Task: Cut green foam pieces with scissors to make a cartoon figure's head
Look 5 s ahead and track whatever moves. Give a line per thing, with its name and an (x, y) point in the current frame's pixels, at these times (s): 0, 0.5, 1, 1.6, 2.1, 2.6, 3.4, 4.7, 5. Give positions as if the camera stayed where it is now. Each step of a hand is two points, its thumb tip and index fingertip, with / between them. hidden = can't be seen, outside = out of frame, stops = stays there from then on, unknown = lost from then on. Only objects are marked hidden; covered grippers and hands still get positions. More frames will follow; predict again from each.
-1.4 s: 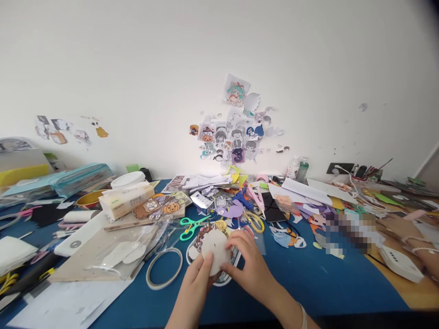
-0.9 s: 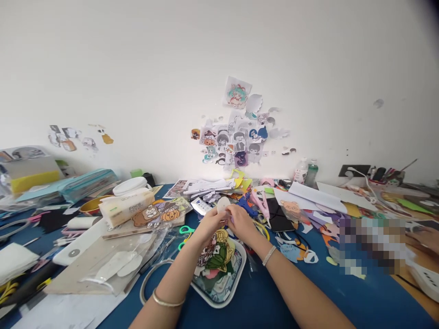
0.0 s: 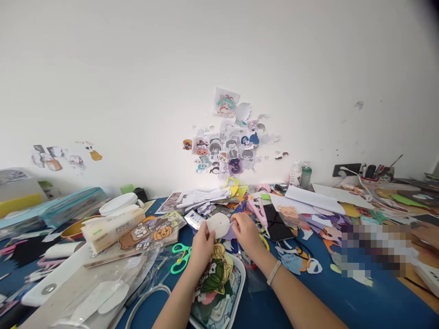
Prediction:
white round foam cutout: (218, 225) (218, 226) (219, 227) (220, 226) (216, 226) (219, 226) (224, 238) (224, 243) (225, 243)
left hand: (215, 231)/(214, 223) (214, 228)/(213, 218) (214, 228)/(212, 218) (212, 228)/(213, 216) (209, 227)/(208, 218) (212, 228)/(211, 220) (218, 229)/(220, 226) (221, 232)/(224, 240) (223, 234)/(226, 239)
right hand: (236, 222)/(230, 223) (223, 231)/(223, 229) (231, 223)/(230, 226) (234, 221)/(232, 224) (244, 212)/(239, 216) (232, 222)/(232, 227) (225, 227)/(226, 229) (223, 229)/(219, 229) (226, 230)/(220, 230)

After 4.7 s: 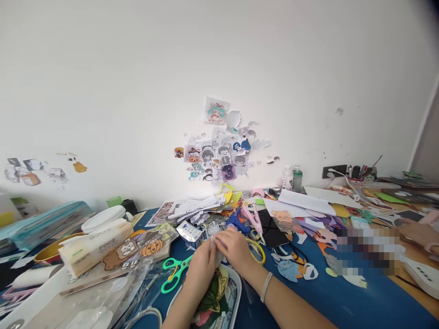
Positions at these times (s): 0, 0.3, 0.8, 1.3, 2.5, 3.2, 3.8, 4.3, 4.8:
white round foam cutout: (218, 254) (219, 255) hidden hidden hidden (210, 247) (220, 241) (226, 236) (226, 236)
green-haired cartoon figure: (213, 294) (213, 294) (213, 294) (213, 294) (213, 294) (213, 294) (213, 294) (203, 294) (201, 288)
brown-haired cartoon figure: hidden hidden hidden hidden hidden hidden (191, 292) (183, 292) (179, 289)
left hand: (215, 243)/(218, 251) (217, 245)/(221, 250) (215, 248)/(221, 246) (216, 244)/(220, 249) (216, 243)/(219, 242) (201, 235)/(207, 243) (209, 258)/(212, 245) (193, 276)/(200, 264) (196, 253)/(202, 252)
right hand: (217, 240)/(213, 240) (220, 240)/(214, 240) (220, 241)/(210, 239) (217, 236)/(211, 235) (217, 242)/(217, 251) (235, 226)/(229, 227) (228, 223)/(224, 232) (212, 285)/(220, 274) (215, 265)/(213, 269)

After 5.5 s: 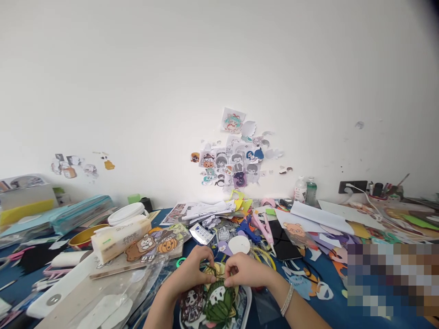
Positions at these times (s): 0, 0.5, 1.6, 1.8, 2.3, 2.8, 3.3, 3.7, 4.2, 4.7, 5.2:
green-haired cartoon figure: (219, 299) (221, 258) (223, 247) (226, 251) (223, 261) (224, 261) (228, 252) (224, 242) stops
left hand: (216, 279)/(213, 268) (213, 245)/(206, 244) (218, 242)/(217, 249) (221, 243)/(220, 253) (225, 245)/(220, 256) (227, 245)/(221, 258) (226, 243)/(222, 257) (220, 239)/(216, 252) (218, 239)/(218, 246) stops
right hand: (227, 284)/(228, 284) (228, 248)/(227, 254) (231, 239)/(236, 255) (229, 243)/(237, 257) (226, 249)/(237, 262) (228, 245)/(237, 262) (234, 237)/(238, 254) (235, 233)/(240, 250) (235, 234)/(235, 238) stops

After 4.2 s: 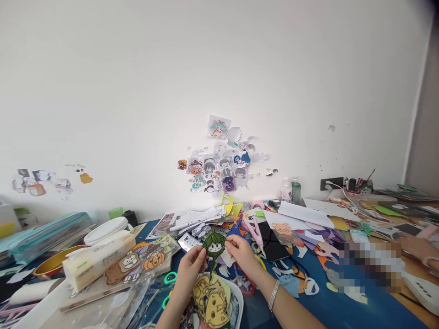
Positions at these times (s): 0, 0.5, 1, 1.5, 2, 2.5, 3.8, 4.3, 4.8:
green-haired cartoon figure: (215, 246) (215, 246) (215, 247) (215, 247) (203, 262) (202, 280) stops
green scissors: (169, 283) (169, 283) (169, 283) (169, 283) (169, 283) (187, 274) (188, 264) (177, 251) (156, 257)
left hand: (207, 247)/(207, 255) (205, 247)/(206, 256) (205, 248)/(205, 253) (206, 247)/(207, 259) (198, 257)/(201, 258) (175, 266)/(183, 268) (184, 273)/(186, 270) (180, 247)/(176, 246) (155, 252)/(156, 249)
right hand: (224, 240)/(225, 244) (227, 239)/(227, 247) (226, 241)/(226, 246) (226, 241)/(228, 249) (230, 236)/(230, 244) (233, 234)/(234, 243) (240, 232)/(241, 242) (241, 235)/(241, 242) (239, 239)/(237, 244)

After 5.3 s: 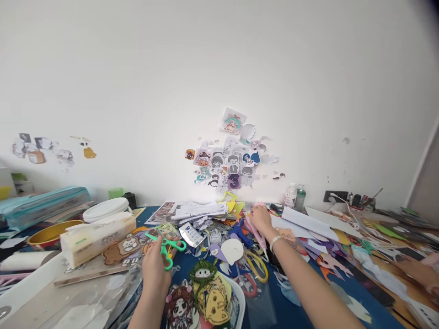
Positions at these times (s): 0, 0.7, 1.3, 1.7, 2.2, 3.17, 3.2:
green scissors: (167, 247) (157, 248) (167, 248) (168, 249) (166, 247) (245, 243) (246, 243)
green foam sheet: hidden hidden (261, 187) (256, 186) (223, 297) (213, 307) (213, 307)
left hand: (163, 238)/(167, 236) (174, 235)/(173, 236) (176, 235)/(174, 235) (178, 236)/(175, 236) (178, 234)/(177, 234) (221, 251)/(220, 242) (222, 251)/(220, 244)
right hand: (250, 214)/(251, 213) (261, 212)/(263, 209) (260, 184)/(260, 181) (264, 165)/(262, 155) (222, 251)/(220, 232) (213, 259)/(207, 248) (213, 259)/(207, 248)

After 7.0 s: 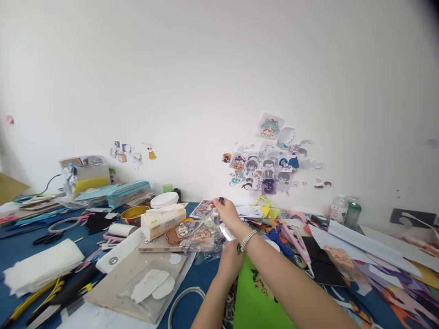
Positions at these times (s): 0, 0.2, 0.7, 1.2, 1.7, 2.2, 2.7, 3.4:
green scissors: (239, 248) (238, 241) (228, 236) (240, 246) (262, 236) (276, 249) (272, 252) (269, 253)
green foam sheet: (255, 300) (255, 300) (255, 300) (255, 300) (252, 292) (248, 284) (247, 284) (243, 285)
left hand: (247, 248)/(245, 243) (240, 244)/(240, 234) (236, 230)/(236, 230) unknown
right hand: (214, 199)/(208, 205) (215, 202)/(214, 206) (231, 197)/(230, 192) (246, 253)/(241, 241) (268, 246)/(261, 231) (276, 256)/(273, 247) (274, 263)/(271, 258) (272, 266)/(271, 264)

